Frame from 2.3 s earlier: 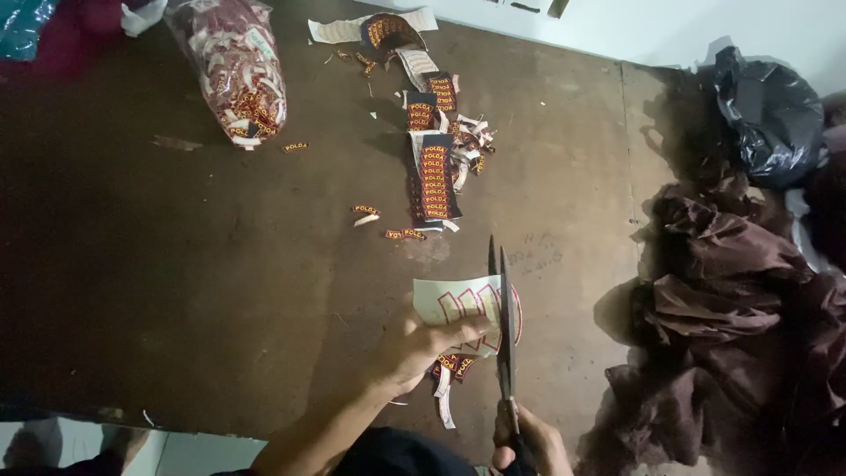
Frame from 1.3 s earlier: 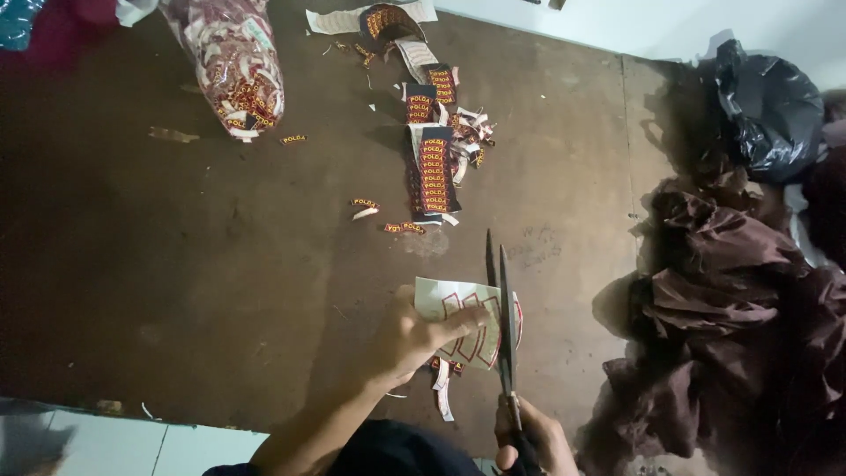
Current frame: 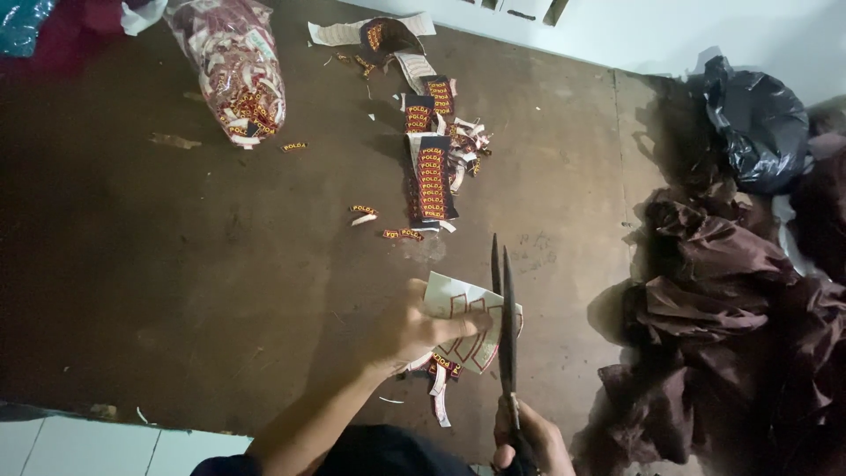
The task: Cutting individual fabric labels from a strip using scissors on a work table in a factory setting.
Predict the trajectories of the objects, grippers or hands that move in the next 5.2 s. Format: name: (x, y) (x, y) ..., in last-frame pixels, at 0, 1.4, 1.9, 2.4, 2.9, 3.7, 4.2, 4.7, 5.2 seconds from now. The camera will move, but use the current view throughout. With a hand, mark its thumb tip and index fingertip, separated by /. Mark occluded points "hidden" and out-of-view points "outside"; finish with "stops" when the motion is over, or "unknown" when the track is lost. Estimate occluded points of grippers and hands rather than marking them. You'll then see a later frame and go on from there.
large black scissors: (509, 370) (514, 375) (486, 373) (488, 370) (491, 370) (494, 376) stops
white-backed POLDA label strip: (468, 319) (450, 284) (445, 281) (446, 283) (450, 283) (455, 287) (462, 299) (461, 307) (465, 321)
left hand: (480, 323)/(481, 312) (465, 313)/(467, 302) (471, 300)/(451, 313) (474, 303)/(456, 312) (479, 304)/(468, 302) (481, 312)/(476, 313) (496, 325)/(502, 307) (477, 335)/(481, 326) (483, 325)/(473, 336)
right hand: (495, 438)/(512, 449) (498, 418)/(504, 430) (479, 445)/(490, 446) (484, 445)/(487, 445) (484, 435)/(490, 447) (482, 438)/(496, 448) (487, 447)/(493, 438) (485, 437)/(504, 449) (493, 448)/(503, 454)

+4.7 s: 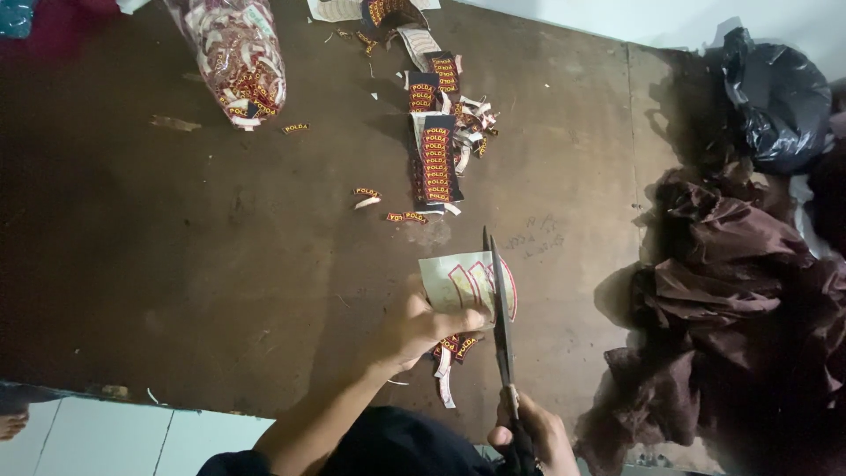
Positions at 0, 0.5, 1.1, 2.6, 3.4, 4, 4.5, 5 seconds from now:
large black scissors: (506, 365) (506, 361) (504, 365) (504, 357) (513, 354) (509, 355) (489, 350) (491, 350)
white-backed POLDA label strip: (467, 290) (471, 304) (466, 305) (469, 317) (474, 307) (456, 248) (457, 253) (455, 260)
left hand: (483, 318)/(487, 309) (489, 308)/(478, 319) (475, 303)/(451, 321) (484, 305)/(460, 327) (473, 303)/(467, 320) (457, 266)/(455, 272) (474, 288)/(413, 306) (471, 295)/(460, 297)
right hand: (490, 419)/(509, 432) (498, 431)/(508, 437) (491, 421)/(511, 433) (492, 421)/(509, 429) (498, 403)/(515, 419) (491, 416)/(500, 411) (485, 426)/(489, 427) (490, 431)/(491, 430)

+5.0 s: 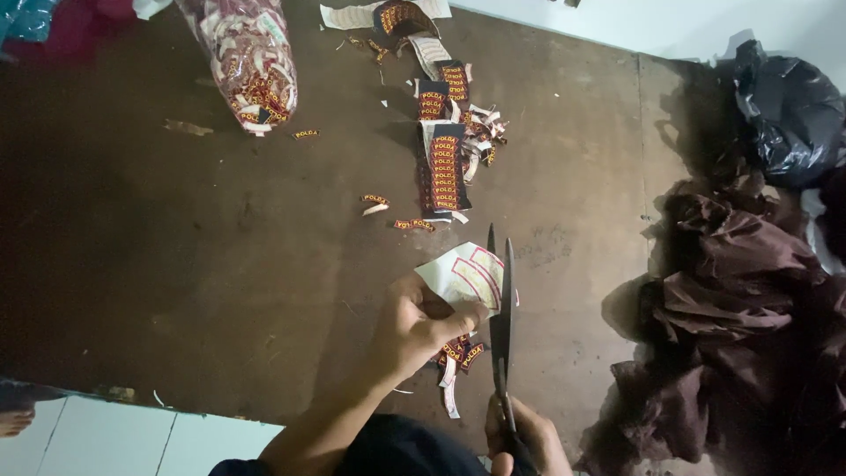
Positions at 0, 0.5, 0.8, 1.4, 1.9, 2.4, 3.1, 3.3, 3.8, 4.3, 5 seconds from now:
large black scissors: (501, 368) (505, 370) (505, 371) (505, 371) (505, 369) (506, 373) (501, 379) (504, 382) stops
white-backed POLDA label strip: (467, 276) (467, 278) (468, 280) (467, 280) (468, 279) (468, 282) (464, 297) (465, 301) (469, 312) (473, 323) (477, 334)
left hand: (482, 312)/(471, 314) (488, 312)/(470, 319) (486, 315)/(473, 315) (488, 314)/(479, 312) (484, 317)/(477, 298) (478, 321)/(477, 316) (474, 326)/(467, 330) (476, 329)/(470, 324) (470, 324)/(468, 328) (480, 339)/(463, 342) (480, 331)/(473, 339)
right hand: (500, 452)/(499, 448) (505, 453)/(506, 450) (503, 450)/(504, 452) (505, 450)/(504, 450) (501, 445)/(506, 446) (490, 439)/(514, 447) (491, 447)/(516, 455) stops

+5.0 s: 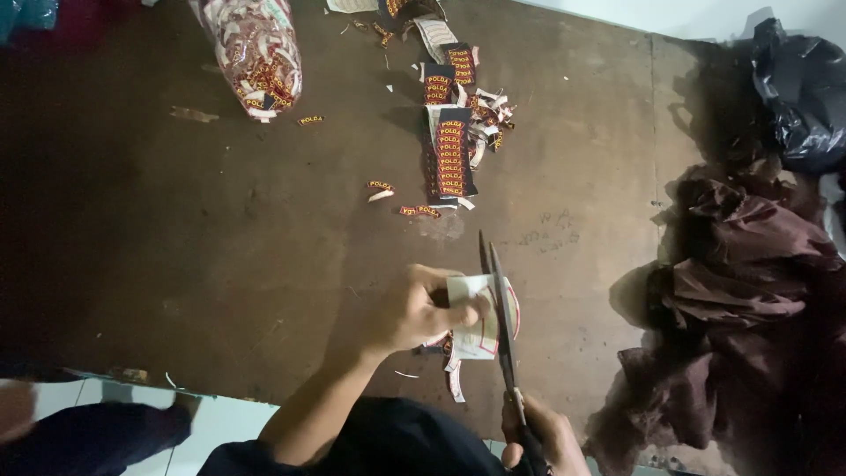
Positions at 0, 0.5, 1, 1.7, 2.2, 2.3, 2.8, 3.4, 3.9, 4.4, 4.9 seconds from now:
large black scissors: (509, 366) (509, 363) (509, 361) (509, 359) (510, 357) (511, 357) (515, 364) (517, 369) (531, 363) (518, 361) (514, 362)
white-backed POLDA label strip: (478, 313) (479, 315) (482, 312) (484, 317) (481, 319) (481, 317) (486, 320) (490, 323) (492, 301) (483, 304) (472, 264)
left hand: (481, 311)/(475, 319) (483, 314)/(476, 319) (489, 303)/(489, 314) (489, 308)/(459, 326) (492, 310)/(472, 326) (488, 313)/(483, 320) (497, 308)/(466, 328) (502, 312)/(496, 326) (478, 289)/(483, 319) (457, 288)/(472, 303) (468, 286)/(472, 295)
right hand: (503, 436)/(519, 440) (498, 426)/(516, 435) (505, 433)/(512, 433) (499, 426)/(513, 432) (502, 427)/(507, 430) (499, 422)/(513, 430) (496, 417)/(514, 430) (499, 422)/(514, 435) (511, 412)/(521, 400) (498, 406)/(509, 424) (492, 409)/(507, 425)

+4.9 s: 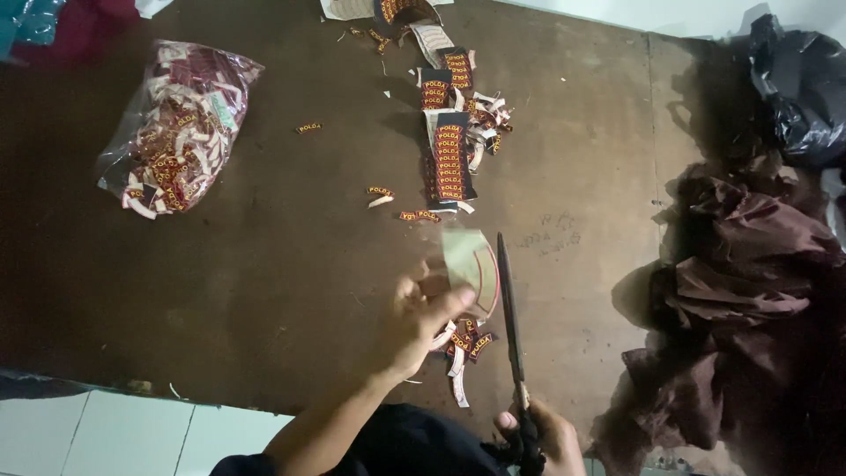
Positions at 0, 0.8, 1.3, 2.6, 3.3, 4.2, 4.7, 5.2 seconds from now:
large black scissors: (517, 366) (525, 369) (518, 376) (500, 371) (499, 370) (506, 369) (519, 366) (495, 377)
white-backed POLDA label strip: (471, 271) (451, 277) (461, 273) (459, 293) (457, 293) (469, 296) (458, 262) (479, 286)
left hand: (467, 293)/(472, 301) (457, 290)/(478, 295) (461, 286)/(468, 293) (465, 315)/(467, 306) (465, 322)/(472, 301) (482, 323)/(483, 303) (465, 285)/(464, 278) (465, 302)/(454, 264)
right hand: (496, 414)/(511, 430) (514, 406)/(515, 422) (529, 452)/(502, 441) (506, 443)/(516, 452) (491, 439)/(516, 450) (496, 426)/(513, 436) (498, 420)/(515, 439) (508, 453)/(510, 457)

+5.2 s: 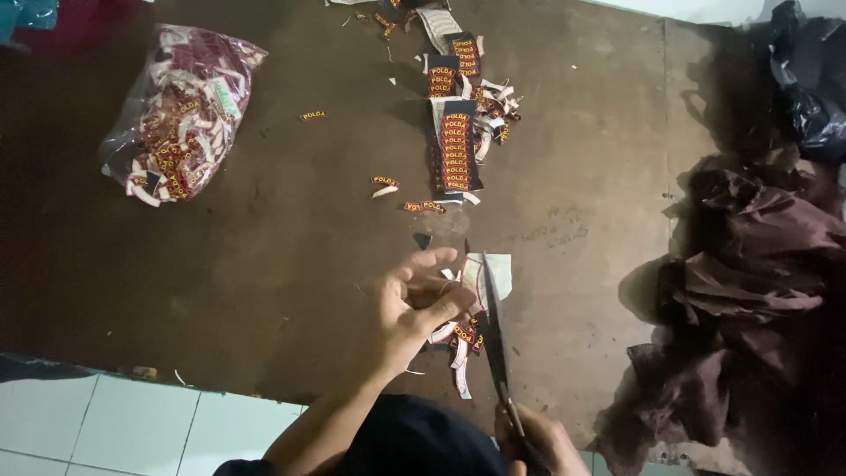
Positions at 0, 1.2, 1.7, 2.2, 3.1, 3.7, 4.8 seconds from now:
white-backed POLDA label strip: (485, 280) (491, 286) (492, 285) (497, 293) (499, 308) (502, 311) (506, 319)
left hand: (470, 297)/(459, 257) (476, 308)/(482, 322) (478, 310)/(486, 320) (483, 322)/(494, 330) (491, 312)/(497, 336) (486, 315)/(498, 319) (495, 324)/(507, 332)
right hand: (511, 450)/(512, 453) (505, 415)/(519, 445) (501, 442)/(507, 442) (500, 442)/(512, 440) (499, 444)/(514, 444) (499, 440)/(515, 438) (500, 428)/(512, 432)

